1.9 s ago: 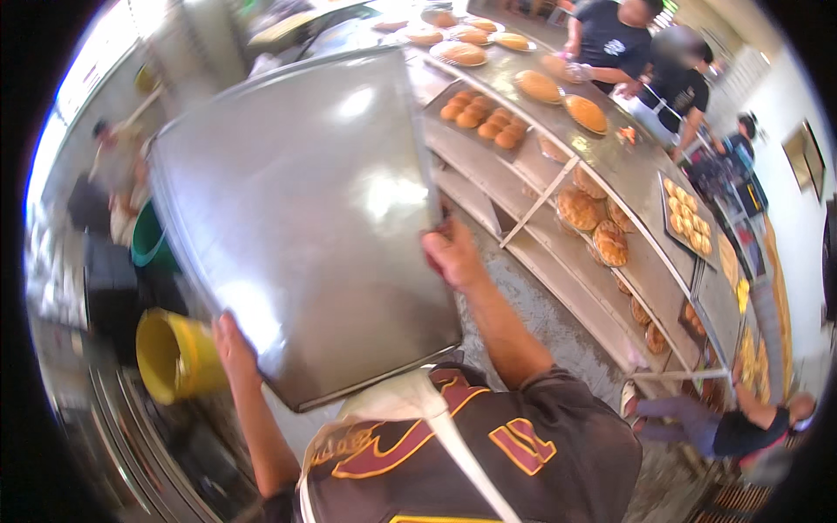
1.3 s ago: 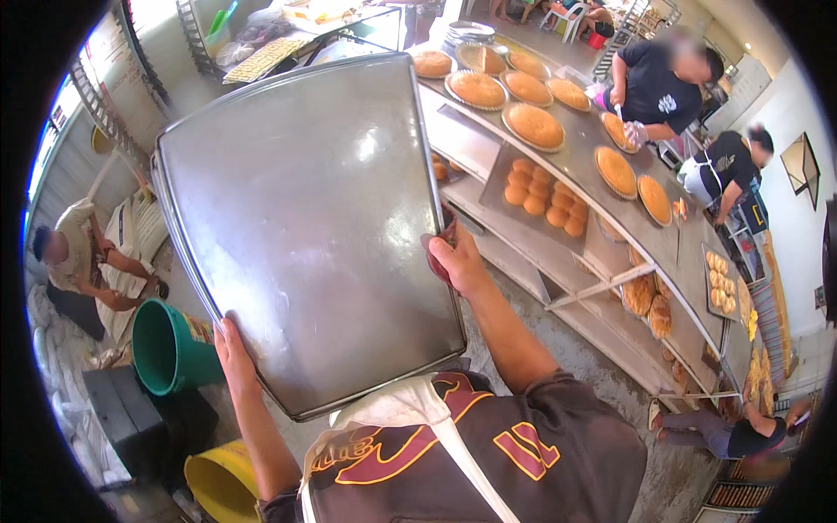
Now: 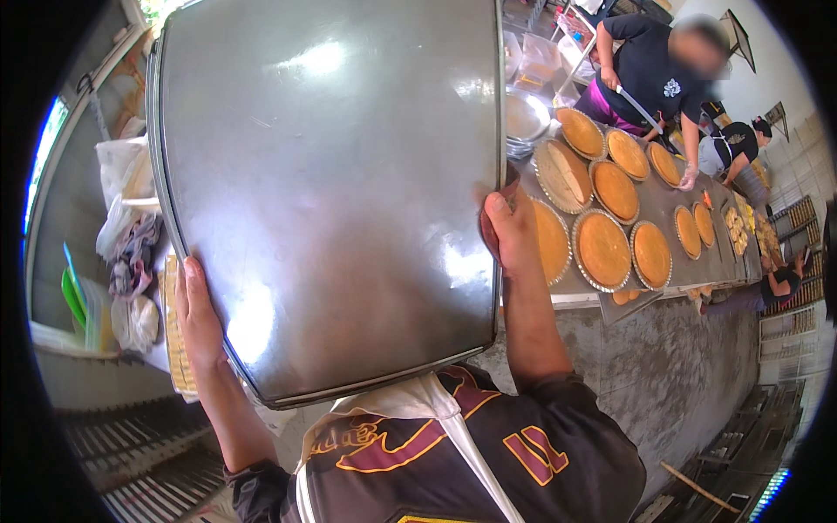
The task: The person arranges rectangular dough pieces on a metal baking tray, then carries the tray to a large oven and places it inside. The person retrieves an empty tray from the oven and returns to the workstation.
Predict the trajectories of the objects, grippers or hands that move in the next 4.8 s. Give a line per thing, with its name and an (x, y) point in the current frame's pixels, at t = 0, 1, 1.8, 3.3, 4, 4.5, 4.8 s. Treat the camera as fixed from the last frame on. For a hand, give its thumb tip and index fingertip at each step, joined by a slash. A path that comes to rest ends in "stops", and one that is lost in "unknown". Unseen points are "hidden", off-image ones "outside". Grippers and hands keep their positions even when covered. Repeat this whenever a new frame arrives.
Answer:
stack of metal baking trays: (333, 196) (385, 41) (421, 19) outside outside outside outside
stained red pot holder: (494, 222) (484, 82) (493, 49) (500, 2) outside outside outside
left hand: (184, 265)/(189, 255) (277, 69)/(274, 78) (336, 38)/(333, 46) outside outside outside outside
right hand: (489, 194)/(483, 169) (480, 70)/(481, 67) (487, 41)/(491, 42) outside/(498, 1) outside outside outside

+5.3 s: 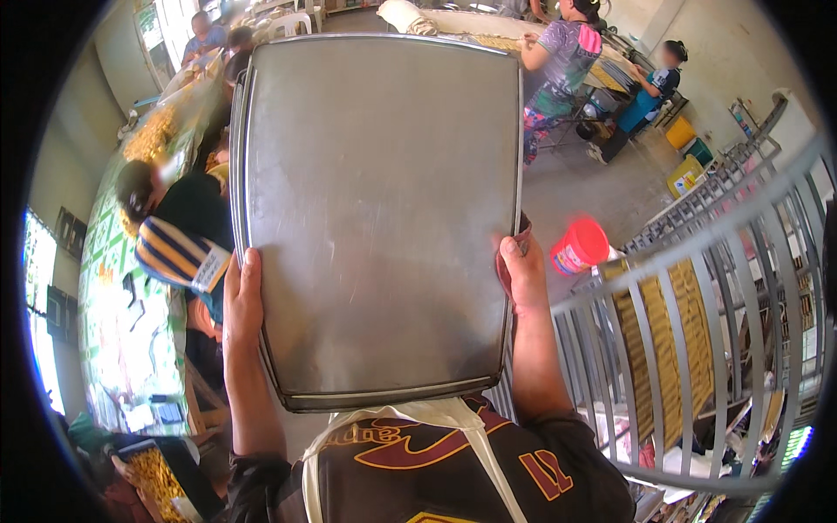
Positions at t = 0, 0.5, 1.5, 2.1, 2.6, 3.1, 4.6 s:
stack of metal baking trays: (379, 220) (373, 127) (355, 44) (343, 23) (350, 5) outside outside
stained red pot holder: (509, 259) (479, 155) (426, 47) (399, 25) (396, 6) (413, 10) (505, 11)
left hand: (247, 247)/(256, 248) (263, 159)/(266, 166) (274, 70)/(270, 84) (276, 39)/(273, 51) (285, 13)/(279, 22) outside/(342, 3) outside
right hand: (504, 235)/(499, 229) (473, 138)/(469, 135) (420, 35)/(419, 41) (394, 19)/(394, 19) (391, 1)/outside (414, 4)/(420, 9) (511, 6)/(518, 12)

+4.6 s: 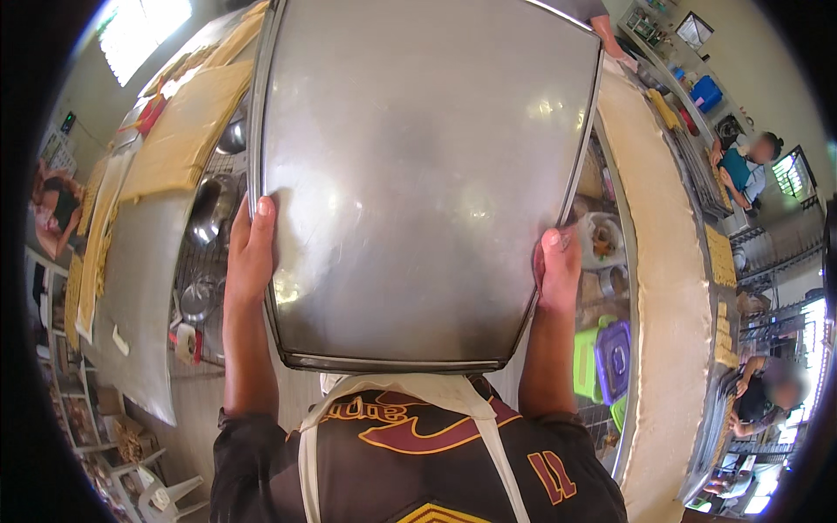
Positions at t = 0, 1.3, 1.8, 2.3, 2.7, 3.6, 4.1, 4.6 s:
stack of metal baking trays: (416, 177) (445, 26) (469, 21) (457, 19) (440, 18) (379, 26) (336, 47) (327, 70)
stained red pot holder: (540, 259) (519, 42) (533, 36) (529, 30) (517, 20) outside (372, 9) (325, 26)
left hand: (266, 191)/(270, 185) (357, 8)/(354, 17) outside/(398, 3) outside/(399, 14) (412, 5)/(388, 24) (384, 18)/(364, 49) (370, 24)/(354, 45) (392, 31)/(390, 53)
right hand: (548, 228)/(546, 211) (519, 26)/(524, 28) (535, 21)/(539, 28) (526, 14)/(526, 17) (509, 7)/(506, 9) outside (362, 5)/(356, 9) (319, 25)/(304, 32)

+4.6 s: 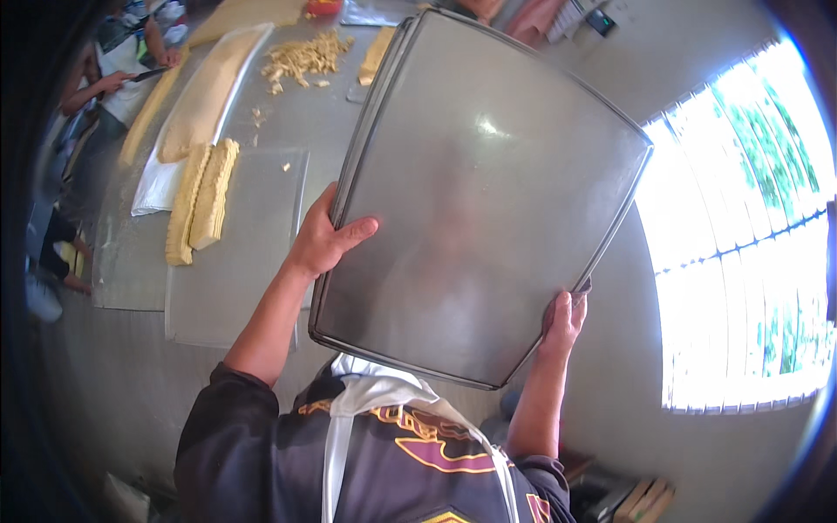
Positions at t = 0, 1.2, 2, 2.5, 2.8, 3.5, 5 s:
stack of metal baking trays: (468, 203) (190, 290) (371, 385) (344, 351) (337, 343) (354, 353) (347, 405)
stained red pot holder: (556, 306) (343, 242) (297, 282) (283, 254) (280, 245) (288, 184) (194, 239)
left hand: (374, 219)/(361, 187) (209, 463)/(166, 440) (363, 514)/(330, 504) (343, 453)/(332, 455) (340, 443)/(329, 441) (347, 460)/(322, 470) (373, 503)/(352, 520)
right hand: (562, 287)/(573, 269) (340, 277)/(299, 217) (343, 286)/(314, 275) (325, 256)/(304, 249) (314, 237)/(297, 242) (297, 172)/(272, 174) (419, 307)/(410, 293)

